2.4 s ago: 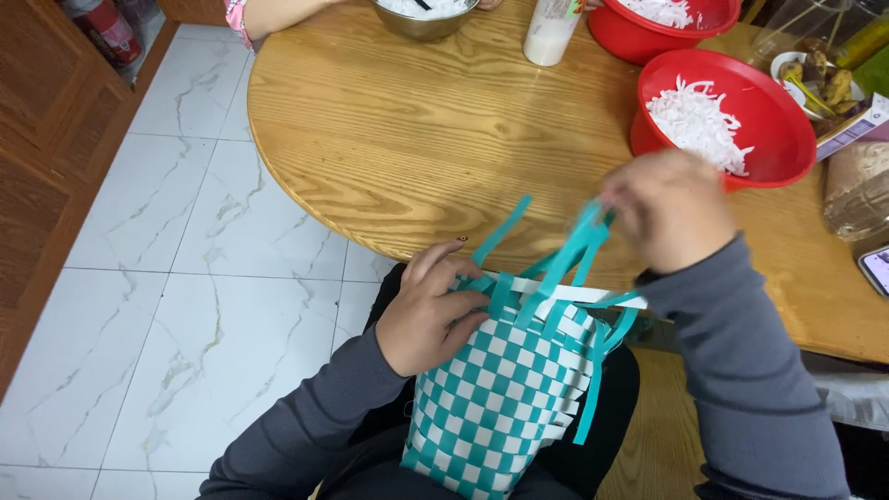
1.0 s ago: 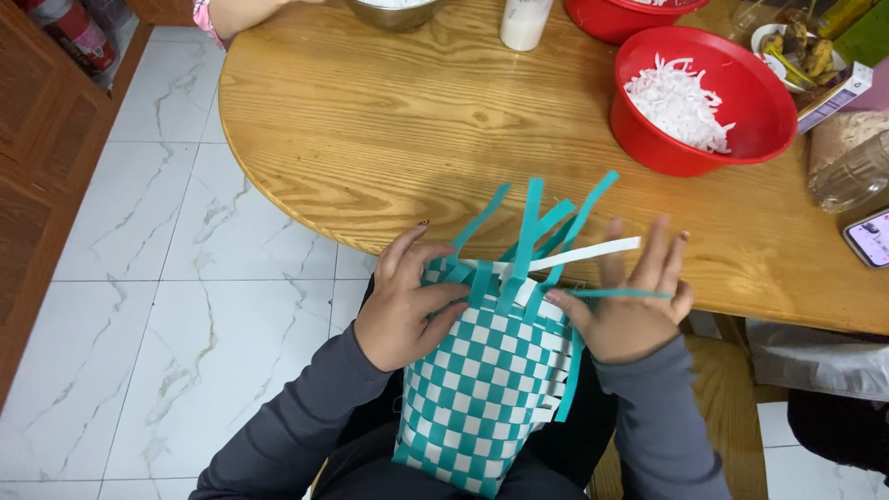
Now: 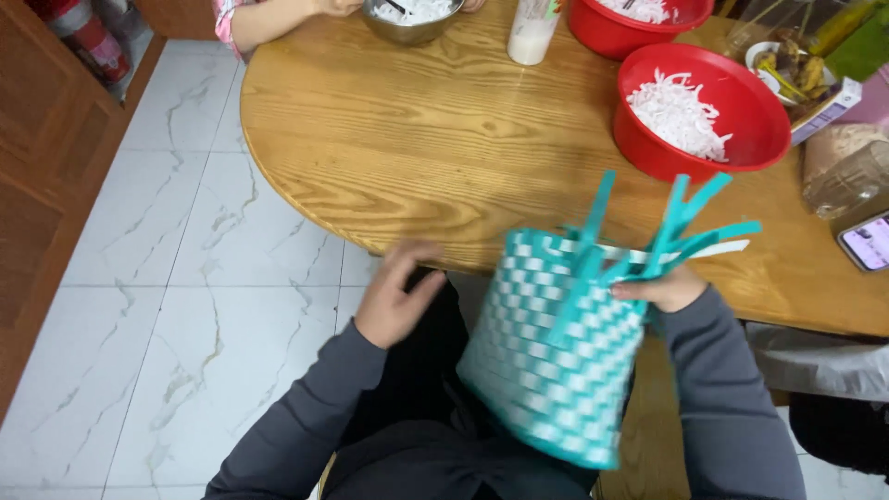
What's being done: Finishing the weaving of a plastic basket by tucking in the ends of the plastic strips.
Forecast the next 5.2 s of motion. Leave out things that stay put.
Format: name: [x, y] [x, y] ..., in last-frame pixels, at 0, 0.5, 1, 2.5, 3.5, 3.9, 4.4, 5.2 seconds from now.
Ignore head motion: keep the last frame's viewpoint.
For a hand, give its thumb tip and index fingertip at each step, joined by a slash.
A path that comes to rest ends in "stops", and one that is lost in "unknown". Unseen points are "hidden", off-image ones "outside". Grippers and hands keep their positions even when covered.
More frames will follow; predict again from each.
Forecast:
teal and white woven plastic basket: [558, 347] [552, 374] [562, 363] [554, 367] [552, 372] [547, 374] [551, 370] [561, 371]
left hand: [440, 277]/[441, 248] [521, 297]/[526, 296] [542, 289]/[543, 288] [575, 306]/[578, 295] [548, 297]/[542, 298] [543, 314]/[548, 309] [545, 318]/[564, 323] [556, 305]/[565, 280]
right hand: [591, 299]/[605, 274] [585, 322]/[602, 317] [583, 318]/[592, 305] [572, 327]/[569, 266] [571, 318]/[569, 271] [572, 326]/[570, 283] [564, 315]/[573, 298] [574, 303]/[582, 259]

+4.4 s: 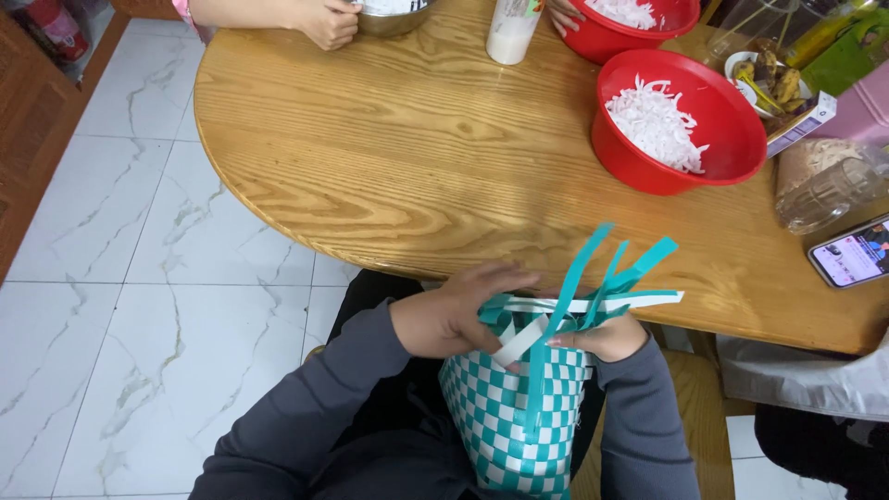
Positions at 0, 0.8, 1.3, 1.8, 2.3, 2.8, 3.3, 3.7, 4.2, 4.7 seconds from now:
left hand: [514, 341]/[534, 348] [526, 327]/[536, 300] [534, 318]/[533, 314] [535, 315]/[529, 315] [531, 318]/[547, 312] [530, 301]/[538, 303] [529, 306]/[548, 299] [529, 315]/[537, 312] [526, 337]/[519, 346] [559, 336]/[617, 282]
right hand: [537, 333]/[546, 315] [547, 321]/[557, 273] [539, 327]/[555, 296] [531, 334]/[550, 317] [539, 335]/[551, 320] [544, 335]/[552, 324] [544, 341]/[547, 325] [547, 342]/[548, 320] [551, 339]/[551, 316] [560, 314]/[561, 289]

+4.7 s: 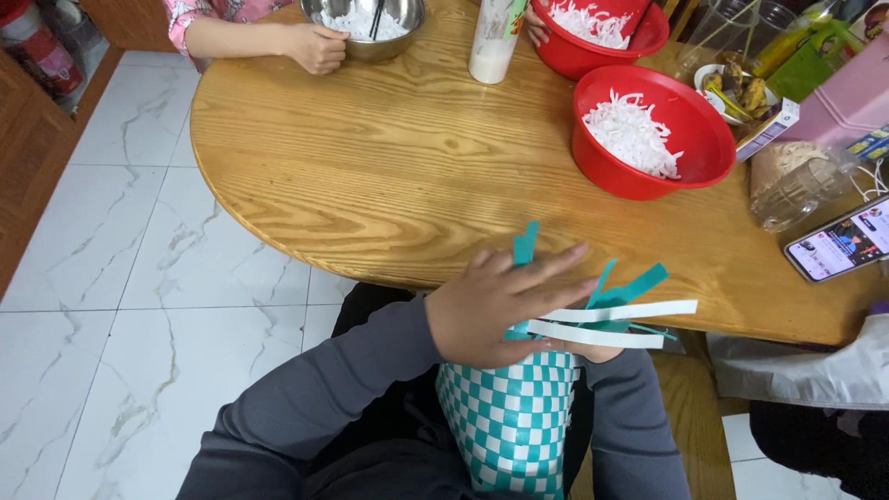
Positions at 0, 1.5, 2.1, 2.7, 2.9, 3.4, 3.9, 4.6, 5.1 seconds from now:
teal and white woven plastic basket: [511, 406] [490, 404] [491, 397] [491, 397] [490, 395] [494, 395] [492, 396] [490, 394] [490, 404]
left hand: [539, 339]/[589, 284] [505, 282]/[516, 260] [507, 298]/[530, 282] [521, 303]/[532, 301] [520, 306]/[529, 297] [526, 308]/[528, 313] [533, 315]/[526, 331] [524, 308]/[546, 286] [529, 301]/[562, 263]
right hand: [546, 321]/[546, 296] [488, 302]/[517, 270] [494, 287]/[520, 261] [532, 323]/[548, 304] [537, 333]/[554, 314] [541, 343]/[558, 326] [550, 341]/[567, 324] [551, 356]/[568, 342] [515, 303]/[538, 288]

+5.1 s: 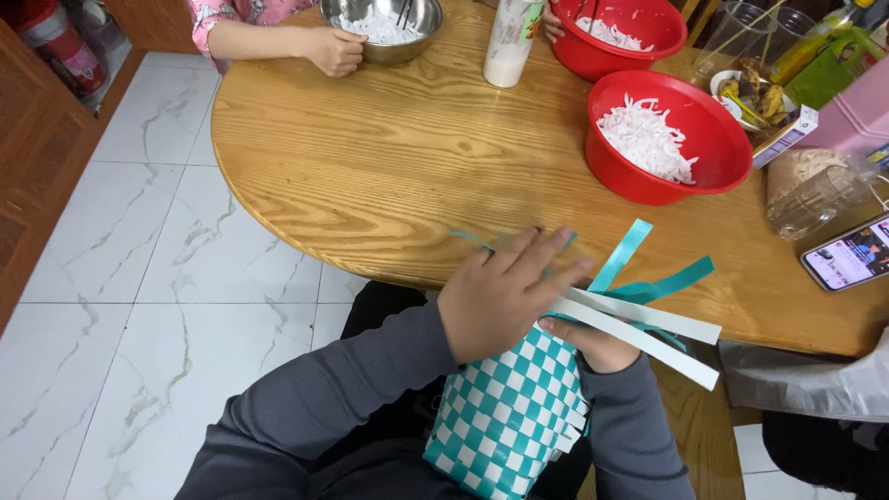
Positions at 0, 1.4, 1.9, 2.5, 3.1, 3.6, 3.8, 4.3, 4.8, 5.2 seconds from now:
left hand: [545, 299]/[580, 261] [525, 361]/[551, 329] [534, 294]/[537, 294] [522, 299]/[522, 290] [540, 306]/[551, 299] [546, 315]/[556, 287] [541, 309]/[552, 298] [550, 331]/[559, 302] [546, 314]/[559, 321] [547, 315]/[543, 313]
right hand: [530, 301]/[553, 287] [541, 335]/[562, 288] [548, 294]/[545, 286] [544, 319]/[541, 311] [544, 323]/[538, 310] [553, 333]/[545, 318] [556, 339]/[552, 324] [572, 316]/[573, 310] [555, 308]/[567, 291] [561, 318]/[567, 302]

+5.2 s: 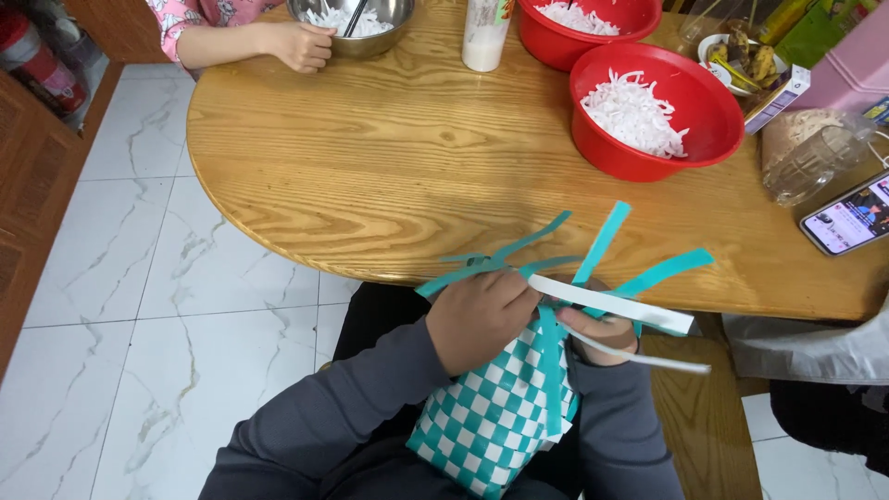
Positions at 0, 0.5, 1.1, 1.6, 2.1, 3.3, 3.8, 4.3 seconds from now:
teal and white woven plastic basket: [493, 392] [492, 391] [492, 391] [489, 387] [450, 367] [442, 364] [460, 361] [467, 359]
left hand: [533, 305]/[529, 303] [530, 293]/[561, 258] [536, 302]/[561, 299] [529, 286]/[537, 283] [445, 278]/[443, 256] [444, 289]/[446, 284] [442, 285]/[448, 276] [474, 312]/[483, 290]
right hand: [549, 306]/[554, 290] [551, 305]/[546, 282] [552, 294]/[562, 277] [549, 289]/[548, 282] [482, 295]/[472, 272] [484, 296]/[472, 283] [520, 329]/[512, 289] [518, 301]/[514, 300]

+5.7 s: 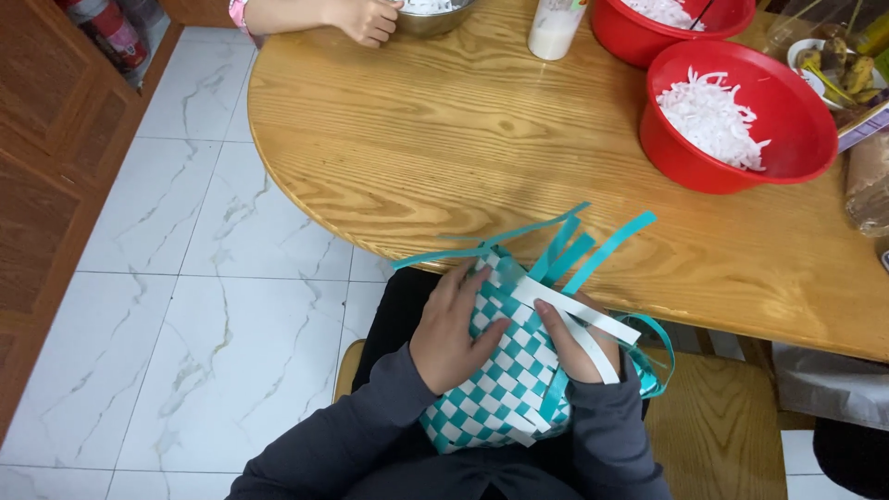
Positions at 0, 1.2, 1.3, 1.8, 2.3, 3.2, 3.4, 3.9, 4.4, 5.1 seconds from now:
teal and white woven plastic basket: [503, 356] [507, 347] [503, 346] [508, 345] [506, 349] [518, 342] [521, 335] [522, 339] [521, 340] [537, 341]
left hand: [507, 319]/[490, 269] [488, 319]/[460, 260] [476, 321]/[452, 261] [439, 314]/[447, 269] [437, 321]/[460, 281] [449, 300]/[465, 276] [454, 300]/[474, 285] [455, 299]/[474, 287] [455, 298]/[474, 287] [473, 323]/[487, 288]
right hand: [531, 303]/[553, 293] [587, 324]/[591, 307] [573, 329]/[572, 315] [519, 399]/[517, 382] [474, 433]/[494, 425] [576, 367]/[582, 356] [601, 352]/[604, 341] [602, 347]/[602, 337] [604, 345]/[603, 333] [611, 317]/[613, 305]

